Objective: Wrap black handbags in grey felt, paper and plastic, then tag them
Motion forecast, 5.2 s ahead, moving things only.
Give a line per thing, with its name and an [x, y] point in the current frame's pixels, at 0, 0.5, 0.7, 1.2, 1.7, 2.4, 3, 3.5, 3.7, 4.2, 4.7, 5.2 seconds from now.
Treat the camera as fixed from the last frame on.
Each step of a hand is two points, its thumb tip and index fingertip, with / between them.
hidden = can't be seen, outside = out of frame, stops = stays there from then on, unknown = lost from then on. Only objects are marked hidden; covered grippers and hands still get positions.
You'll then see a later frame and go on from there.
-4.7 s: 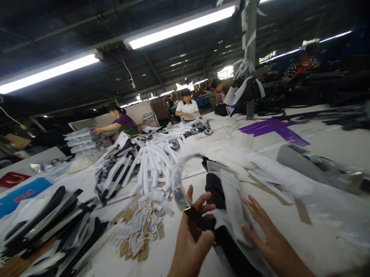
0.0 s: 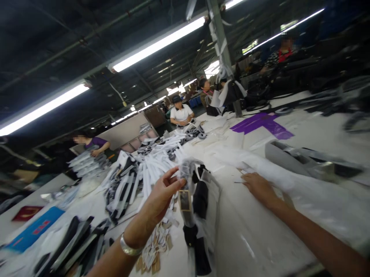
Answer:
black handbag in grey wrapping: [202, 219] [199, 225] [198, 227] [194, 233] [193, 243] [205, 240] [207, 237] [206, 242] [205, 246] [204, 246] [206, 244] [210, 244]
rolled strap in plastic: [188, 172] [186, 176] [185, 178] [182, 184] [182, 189] [193, 183] [200, 185] [199, 185] [197, 187] [195, 193] [198, 188] [200, 190]
brown and white paper strip: [246, 178] [233, 181] [226, 182] [206, 185] [199, 189] [203, 187] [209, 192] [189, 192] [191, 197] [199, 203] [197, 203] [192, 203]

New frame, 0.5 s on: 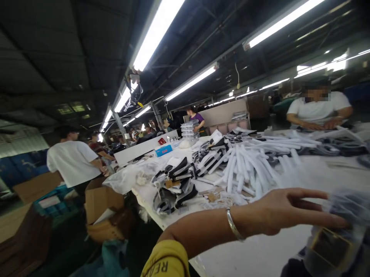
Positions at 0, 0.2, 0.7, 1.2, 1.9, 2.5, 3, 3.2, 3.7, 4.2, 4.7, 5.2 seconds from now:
rolled strap in plastic: [364, 203] [360, 204] [352, 206] outside outside outside outside outside outside outside outside outside
brown and white paper strip: outside outside outside outside outside outside outside outside outside outside [361, 244] outside

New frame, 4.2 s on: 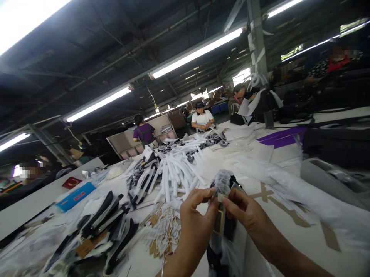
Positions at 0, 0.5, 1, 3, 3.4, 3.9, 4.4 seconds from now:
black handbag in grey wrapping: [227, 235] [230, 237] [237, 235] [235, 219] [234, 229] [230, 242] [231, 241]
rolled strap in plastic: [224, 183] [224, 186] [225, 186] [216, 188] [227, 184] [231, 187] [232, 188]
brown and white paper strip: [220, 198] [214, 197] [219, 201] [211, 200] [222, 202] [225, 204] [225, 205]
left hand: [218, 198]/[219, 194] [214, 204]/[215, 189] [216, 215]/[214, 192] [212, 197]/[204, 190] [224, 199]/[216, 192] [226, 210]/[221, 196] [224, 207]/[216, 195]
right hand: [221, 197]/[222, 201] [217, 201]/[222, 204] [222, 202]/[221, 203] outside [282, 213]/[281, 227] [229, 207]/[239, 224] [228, 205]/[248, 228]

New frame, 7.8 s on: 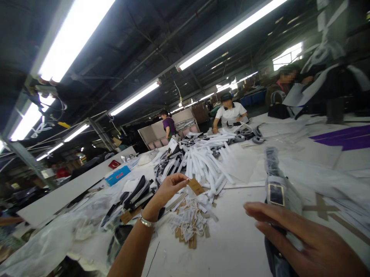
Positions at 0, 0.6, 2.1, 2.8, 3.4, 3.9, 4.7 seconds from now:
brown and white hang tag with string: [196, 187] [236, 210] [255, 222] [241, 220] [261, 238] [267, 233] [263, 235]
left hand: [189, 181]/[188, 182] [229, 196]/[226, 196] [226, 185]/[228, 181] [232, 187]/[236, 180] [239, 190]/[241, 184] [233, 183]/[236, 177] [254, 178]/[248, 165]
right hand: [258, 228]/[250, 210] [234, 213]/[230, 197] [267, 206]/[253, 196] [247, 229]/[240, 195] [264, 228]/[242, 205] [274, 223]/[253, 205] [272, 224]/[252, 203]

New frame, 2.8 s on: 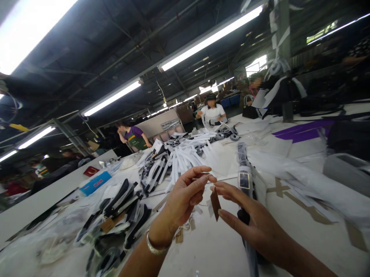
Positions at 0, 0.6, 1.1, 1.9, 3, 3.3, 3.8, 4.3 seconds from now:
brown and white hang tag with string: [216, 204] [230, 215] [234, 210] [231, 211] [244, 203] [245, 199] [239, 201] [261, 210]
left hand: [208, 177]/[211, 171] [212, 178]/[215, 173] [208, 173]/[211, 169] [222, 166]/[219, 157] [215, 168]/[216, 164] [211, 168]/[211, 164] [216, 165]/[216, 160] [251, 186]/[255, 178]
right hand: [221, 211]/[216, 184] [233, 207]/[218, 192] [241, 202]/[226, 191] [239, 203]/[226, 190] [256, 198]/[251, 193] [262, 198]/[258, 190] [248, 207]/[241, 193] [259, 216]/[252, 228]

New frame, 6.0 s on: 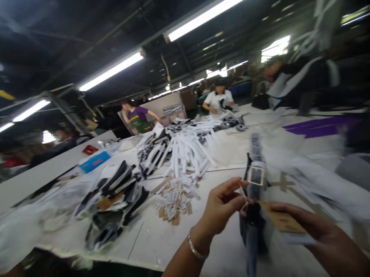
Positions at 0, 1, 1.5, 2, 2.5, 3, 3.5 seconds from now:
brown and white paper strip: [258, 165] [258, 165] [258, 165] [258, 165] [258, 165] [262, 171] [263, 175]
brown and white hang tag with string: [286, 224] [265, 205] [251, 230] outside [264, 264] [255, 253] [259, 264]
left hand: [249, 203]/[243, 179] [272, 234]/[286, 219] [241, 229]/[238, 214] [257, 268]/[242, 247] [268, 263]/[261, 263] [260, 256]/[261, 261] [258, 257]/[252, 259]

